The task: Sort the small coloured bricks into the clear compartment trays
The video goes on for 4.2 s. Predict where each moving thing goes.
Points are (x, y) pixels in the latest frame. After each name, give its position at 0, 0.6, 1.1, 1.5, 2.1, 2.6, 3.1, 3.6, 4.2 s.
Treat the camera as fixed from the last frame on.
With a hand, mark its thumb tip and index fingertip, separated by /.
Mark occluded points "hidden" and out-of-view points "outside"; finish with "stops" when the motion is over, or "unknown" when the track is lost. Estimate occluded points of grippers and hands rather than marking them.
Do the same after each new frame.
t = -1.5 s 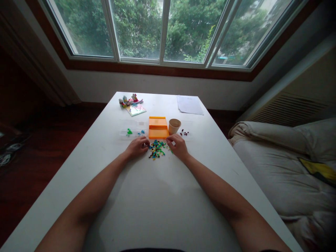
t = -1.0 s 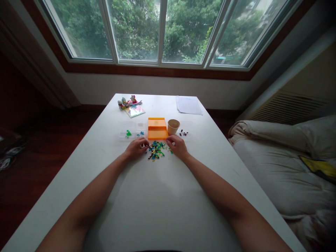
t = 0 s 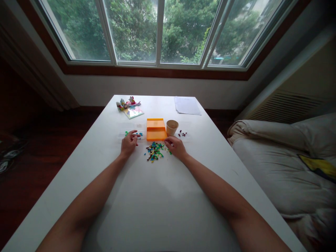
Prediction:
small dark brick: hidden hidden hidden hidden (163, 145) (174, 136) (181, 133) hidden hidden
left hand: (137, 137)/(138, 131) (145, 144)/(147, 143) (145, 144)/(147, 144) (145, 144)/(148, 144) (146, 144)/(148, 144) (146, 145)/(148, 145) (146, 146)/(149, 146) (154, 152)/(159, 151) (149, 148)/(153, 148)
right hand: (166, 142)/(165, 143) (163, 146)/(162, 146) (165, 146)/(163, 145) (164, 145)/(164, 145) (163, 144)/(164, 145) (175, 137)/(175, 138) (182, 132)/(182, 134) (179, 134)/(178, 136) (177, 135)/(176, 137)

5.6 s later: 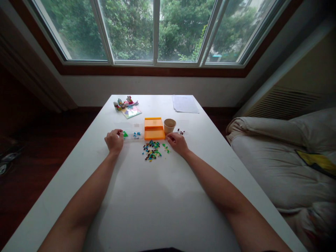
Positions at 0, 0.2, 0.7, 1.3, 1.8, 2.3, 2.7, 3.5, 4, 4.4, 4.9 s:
left hand: (121, 133)/(122, 132) (122, 134)/(122, 133) (129, 136)/(129, 135) (132, 138)/(131, 134) (138, 140)/(140, 137) (144, 147)/(146, 147) (143, 148)/(147, 148) (146, 149)/(150, 148) (146, 149)/(148, 148) stops

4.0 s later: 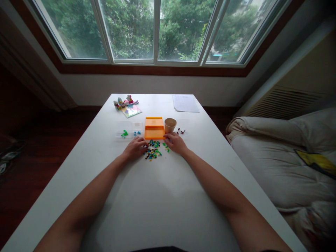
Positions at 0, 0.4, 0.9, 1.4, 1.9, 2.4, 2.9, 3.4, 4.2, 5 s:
small blue brick: hidden hidden hidden hidden (146, 145) (136, 133) hidden hidden hidden hidden
small dark brick: hidden hidden hidden hidden hidden hidden hidden hidden (162, 142) (173, 132)
left hand: (147, 148)/(149, 148) (146, 146)/(148, 147) (146, 148)/(148, 147) (145, 148)/(145, 147) (145, 147)/(146, 148) (136, 134)/(136, 134) (135, 137)/(137, 137) (143, 143)/(145, 143) (146, 146)/(149, 143) (142, 143)/(146, 143)
right hand: (166, 140)/(163, 137) (166, 140)/(163, 137) (166, 140)/(163, 137) (166, 140)/(163, 137) (166, 140)/(163, 137) (166, 140)/(163, 137) (166, 140)/(164, 138) (159, 146)/(159, 145) (162, 141)/(163, 142) (175, 133)/(174, 133)

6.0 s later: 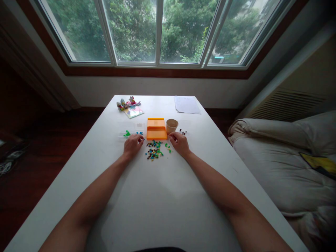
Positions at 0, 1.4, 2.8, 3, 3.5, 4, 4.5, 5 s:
left hand: (143, 140)/(143, 140) (149, 145)/(151, 145) (166, 154)/(168, 152) (167, 155)/(167, 153) (168, 151)/(167, 150) (166, 151)/(165, 147) (163, 149)/(163, 146) (161, 149)/(162, 145)
right hand: (171, 137)/(169, 137) (167, 143)/(166, 144) (174, 135)/(171, 136) (173, 136)/(171, 136) (174, 135)/(171, 136) (174, 136)/(171, 136) (174, 136)/(171, 136) (170, 138)/(167, 138)

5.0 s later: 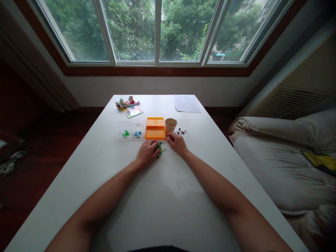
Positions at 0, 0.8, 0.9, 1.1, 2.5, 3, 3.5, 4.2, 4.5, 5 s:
left hand: (160, 149)/(160, 144) (153, 145)/(154, 143) (152, 144)/(152, 143) (151, 143)/(152, 142) (162, 153)/(164, 144) (163, 157)/(166, 147) (164, 159)/(167, 150) (164, 158)/(168, 151) (162, 153)/(165, 151) (146, 145)/(149, 145)

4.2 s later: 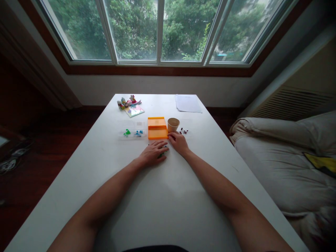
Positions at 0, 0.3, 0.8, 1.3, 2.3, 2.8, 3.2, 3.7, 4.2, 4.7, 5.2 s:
small blue brick: hidden hidden hidden hidden hidden hidden (150, 144) (149, 140) (137, 132) hidden hidden
small dark brick: hidden hidden hidden hidden hidden hidden hidden (162, 145) (162, 143) (182, 129) (179, 129)
left hand: (165, 157)/(170, 150) (164, 153)/(166, 151) (148, 144)/(151, 145) (149, 146)/(153, 145) (150, 147)/(152, 146) (149, 148)/(152, 146) (150, 147)/(152, 146) (148, 140)/(149, 140) (137, 133)/(136, 133) (144, 138)/(144, 137) (149, 146)/(151, 146)
right hand: (170, 136)/(167, 136) (170, 136)/(167, 136) (170, 137)/(167, 136) (170, 137)/(167, 137) (169, 138)/(167, 138) (163, 147)/(161, 146) (162, 148)/(160, 147) (162, 147)/(161, 147) (163, 145)/(163, 144) (183, 128)/(183, 128) (181, 130)/(179, 129)

